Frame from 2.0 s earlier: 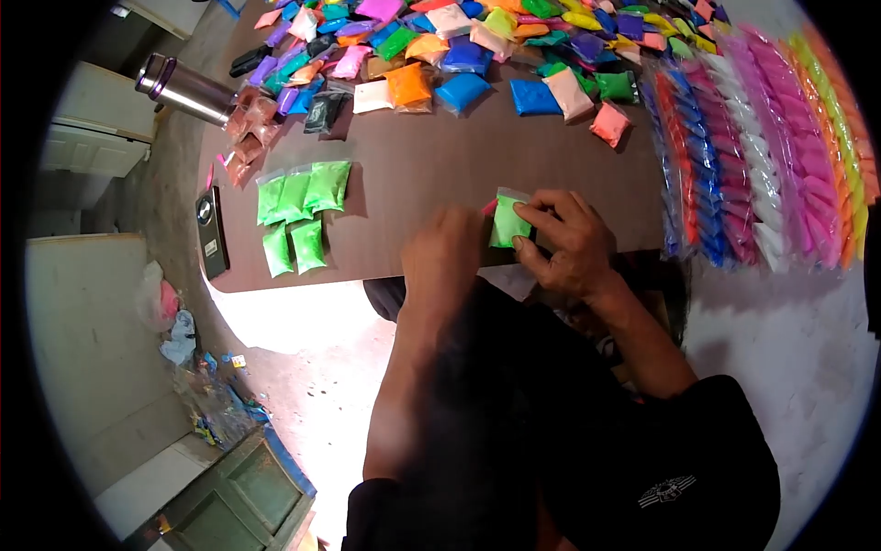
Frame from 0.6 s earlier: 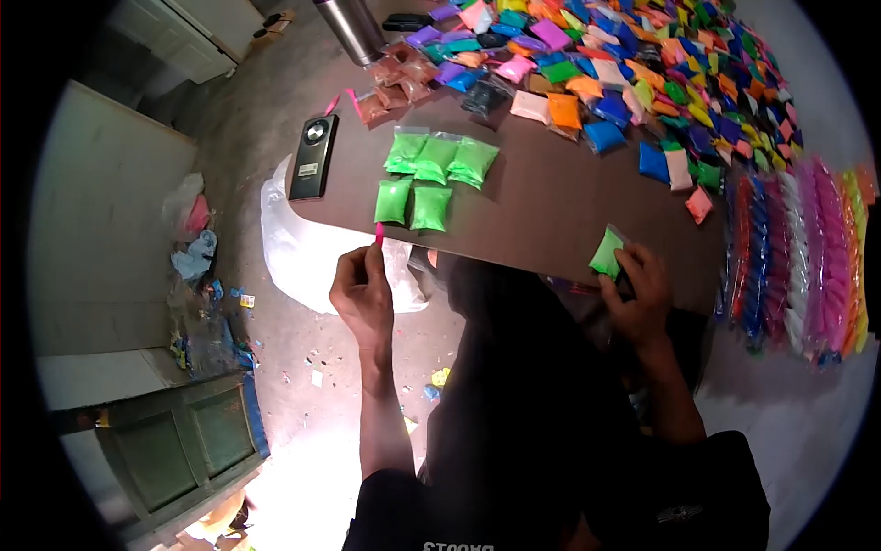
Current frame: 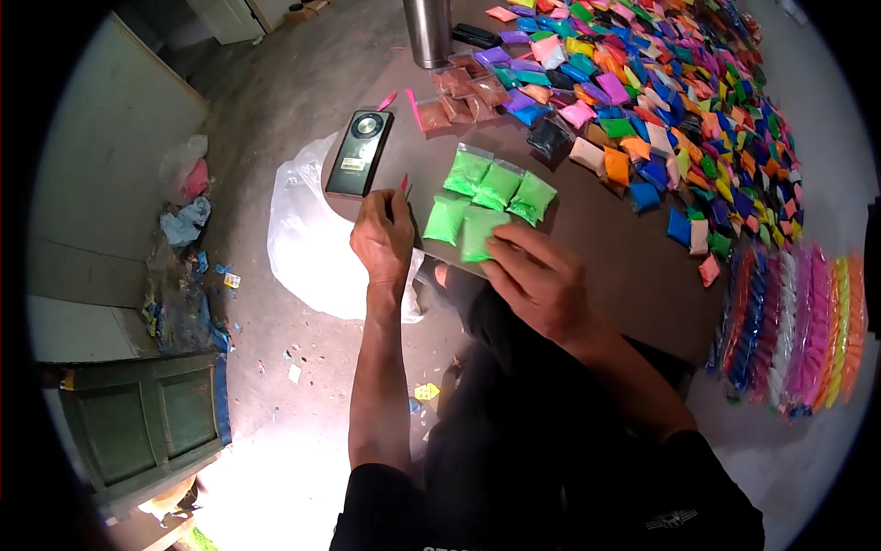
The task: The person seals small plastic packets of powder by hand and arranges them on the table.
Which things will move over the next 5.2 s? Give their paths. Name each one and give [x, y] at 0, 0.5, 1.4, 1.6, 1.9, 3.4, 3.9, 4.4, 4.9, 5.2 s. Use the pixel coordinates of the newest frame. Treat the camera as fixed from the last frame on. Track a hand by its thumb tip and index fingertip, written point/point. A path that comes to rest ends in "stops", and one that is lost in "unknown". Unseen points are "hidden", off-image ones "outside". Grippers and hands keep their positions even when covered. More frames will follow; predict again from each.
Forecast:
light green powder packet: [482, 233] [446, 212] stops
light green powder packet: hidden hidden hidden hidden hidden hidden [755, 177] [696, 257] [672, 269] [672, 278]
pink plastic sculpting tool: [403, 187] [405, 189] [403, 191] [402, 192] [397, 192] [388, 201] [390, 199] [391, 198] [484, 239] [592, 271]
left hand: [397, 195]/[395, 202] [398, 194]/[396, 199] [400, 194]/[397, 199] [402, 194]/[398, 200] [405, 194]/[401, 198] [406, 199]/[388, 198] [404, 193]/[392, 197] [398, 200]/[393, 201] [498, 256]/[500, 250] [609, 281]/[607, 273]
right hand: [497, 259]/[499, 242] [447, 238]/[452, 220] [461, 261]/[466, 236] [494, 280]/[498, 263] [595, 276]/[597, 270] [754, 211]/[769, 226] [752, 174]/[768, 179] [712, 246]/[698, 250] [692, 270]/[679, 258] [678, 281]/[678, 263]

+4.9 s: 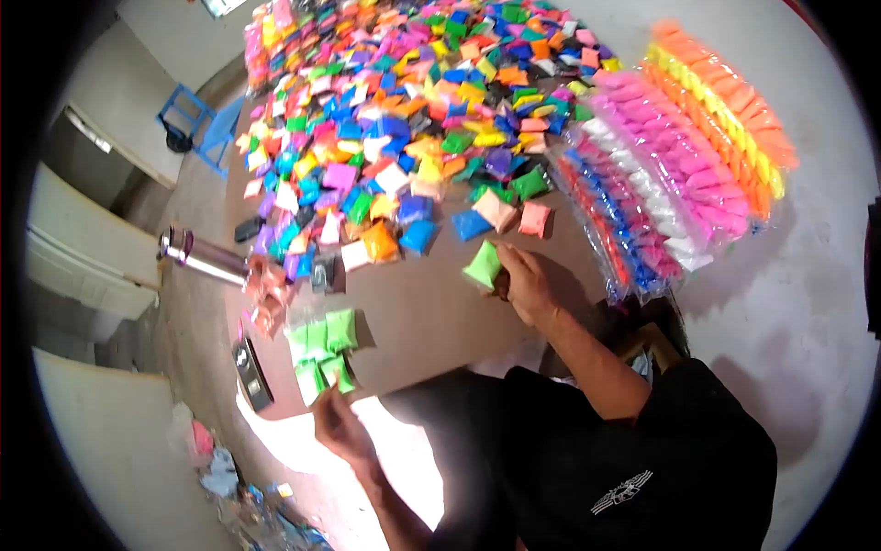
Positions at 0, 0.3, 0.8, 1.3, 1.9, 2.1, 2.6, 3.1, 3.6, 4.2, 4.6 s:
light green powder packet: [483, 267] [479, 282] [456, 333] [462, 330] [463, 326] [465, 332] [462, 338] [460, 330] [462, 323] [368, 300] [375, 277]
pink plastic sculpting tool: [335, 382] [422, 333] stops
left hand: [334, 396]/[335, 390] [421, 342]/[415, 338] [431, 325]/[450, 330] [452, 334]/[452, 330] [460, 337]/[461, 341] [455, 331]/[460, 334] [451, 333]/[459, 345] [453, 333]/[460, 345] [457, 335]/[461, 345] [361, 299]/[374, 320] [358, 271]/[371, 284]
right hand: [499, 251]/[485, 249] [482, 282]/[476, 264] [470, 339]/[452, 323] [468, 326]/[459, 318] [465, 316]/[463, 315] [469, 318]/[466, 316] [464, 321]/[469, 327] [463, 321]/[465, 318] [469, 312]/[466, 311] [362, 280]/[367, 292] [366, 260]/[371, 268]

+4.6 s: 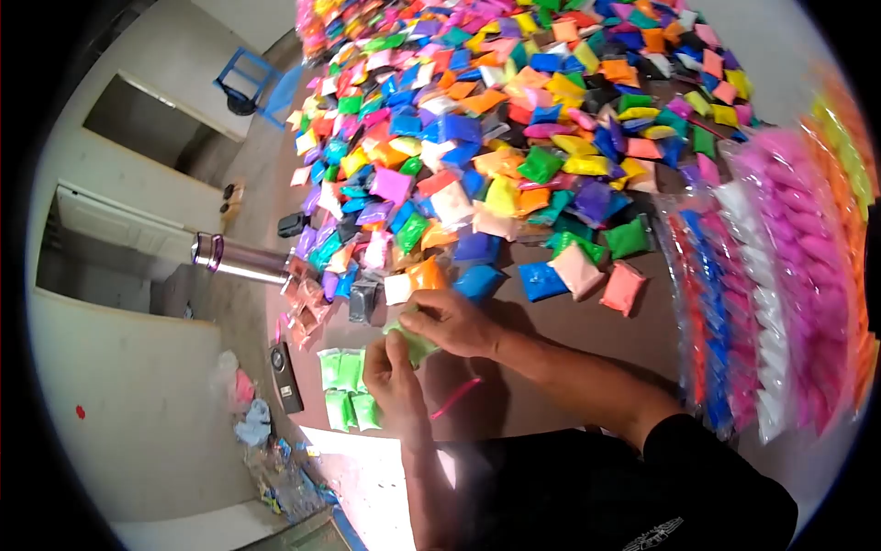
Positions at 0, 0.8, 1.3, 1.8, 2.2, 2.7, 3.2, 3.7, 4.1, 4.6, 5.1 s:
light green powder packet: [412, 342] [416, 298] [418, 283] [418, 280] [414, 280] [414, 289] [408, 293] [414, 289] [417, 285] stops
left hand: [390, 335]/[406, 346] [396, 283]/[406, 301] [407, 282]/[418, 290] [409, 281]/[418, 299] [399, 283]/[421, 301] [397, 283]/[413, 294] [388, 285]/[405, 300] [401, 283]/[412, 305] [403, 281]/[414, 305] [406, 282]/[418, 300] [401, 288]/[420, 297]
right hand: [402, 322]/[409, 327] [412, 279]/[417, 290] [425, 263]/[411, 269] [423, 263]/[414, 269] [420, 267]/[419, 276] [416, 273]/[419, 283] [412, 279]/[414, 280] [419, 267]/[424, 283] [419, 268]/[426, 282] [422, 265]/[418, 274] [423, 265]/[418, 269]

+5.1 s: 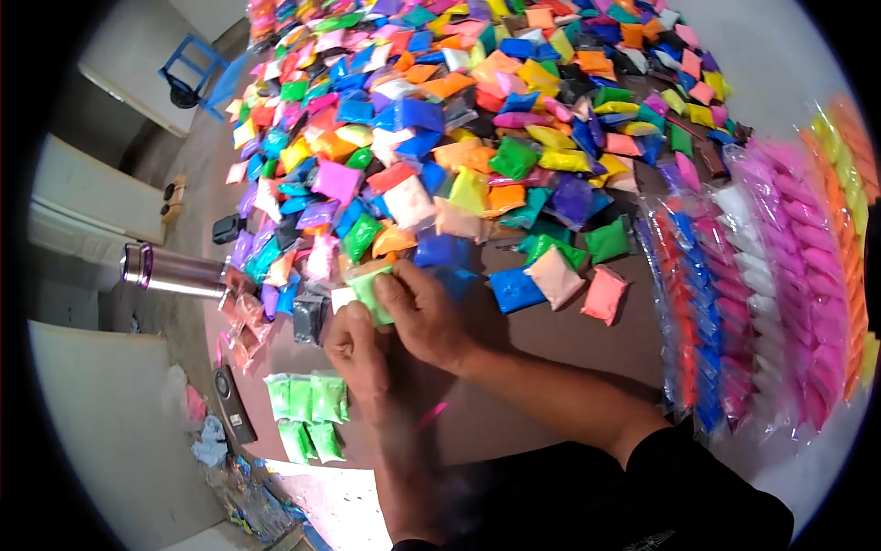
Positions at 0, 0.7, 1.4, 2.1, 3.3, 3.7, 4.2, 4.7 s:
light green powder packet: [373, 295] [367, 312] [364, 312] [358, 301] [357, 346] [377, 411] [487, 504] [455, 520]
left hand: [353, 307]/[377, 316] [334, 305]/[357, 299] [333, 304]/[356, 305] [338, 306]/[364, 315] [333, 348]/[350, 376] [344, 424]/[368, 443] [465, 502]/[472, 507] [433, 519]/[444, 525]
right hand: [381, 279]/[372, 283] [370, 296]/[376, 300] [367, 297]/[378, 302] [367, 296]/[375, 295] [366, 347]/[372, 348] [445, 472]/[427, 441] [497, 496]/[494, 492] [458, 515]/[467, 516]

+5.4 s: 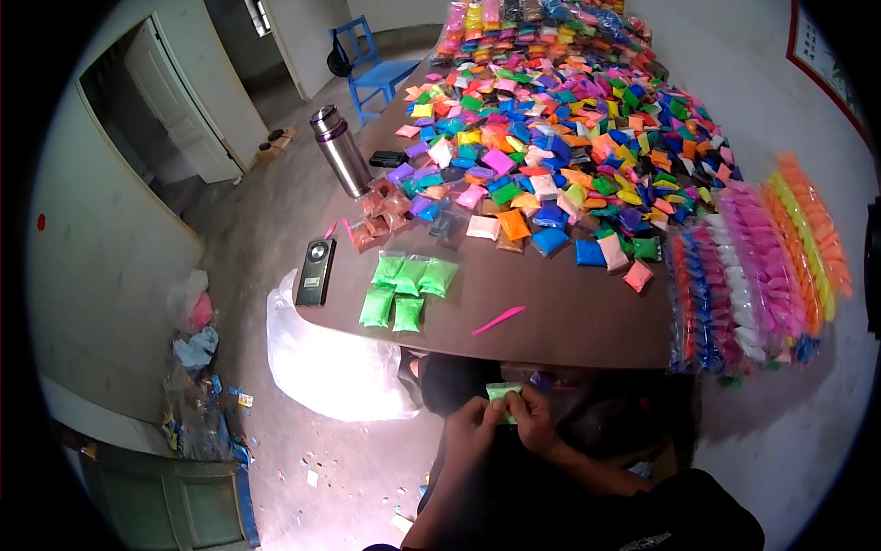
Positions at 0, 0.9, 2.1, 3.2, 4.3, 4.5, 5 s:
light green powder packet: [504, 401] [492, 401] [470, 420] [458, 390] [486, 399] [477, 400] [480, 408]
left hand: [499, 401]/[495, 416] [485, 408]/[484, 418] [453, 402]/[454, 416] [453, 398]/[453, 421] [476, 396]/[480, 415] [466, 399]/[465, 417] [466, 398]/[466, 412]
right hand: [510, 397]/[505, 407] [498, 394]/[492, 405] [471, 404]/[470, 407] [463, 399]/[465, 404] [489, 402]/[492, 407] [484, 403]/[491, 411] [485, 408]/[490, 411]

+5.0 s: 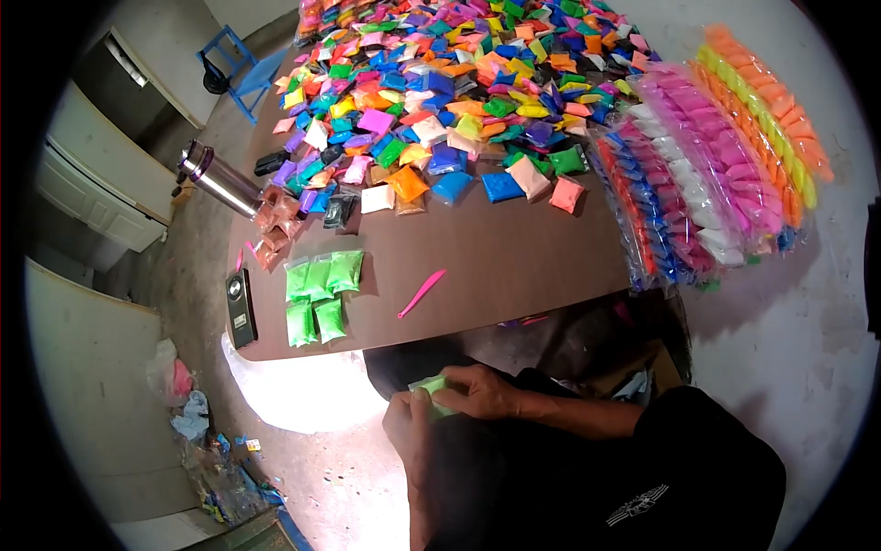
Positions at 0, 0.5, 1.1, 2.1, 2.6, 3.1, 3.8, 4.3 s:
light green powder packet: [434, 395] [441, 397] [441, 394] [441, 383] [440, 389] [441, 396] [446, 396] [515, 260]
left hand: [415, 390]/[423, 402] [418, 394]/[427, 400] [435, 387]/[443, 411] [438, 393]/[443, 406] [431, 391]/[437, 400] [428, 390]/[435, 395] [417, 380]/[431, 397] [420, 305]/[409, 299]
right hand: [435, 397]/[445, 394] [439, 397]/[442, 395] [442, 379]/[446, 388] [446, 374]/[448, 382] [442, 380]/[440, 386] [441, 386]/[436, 385] [447, 391]/[442, 384] [508, 265]/[519, 253]

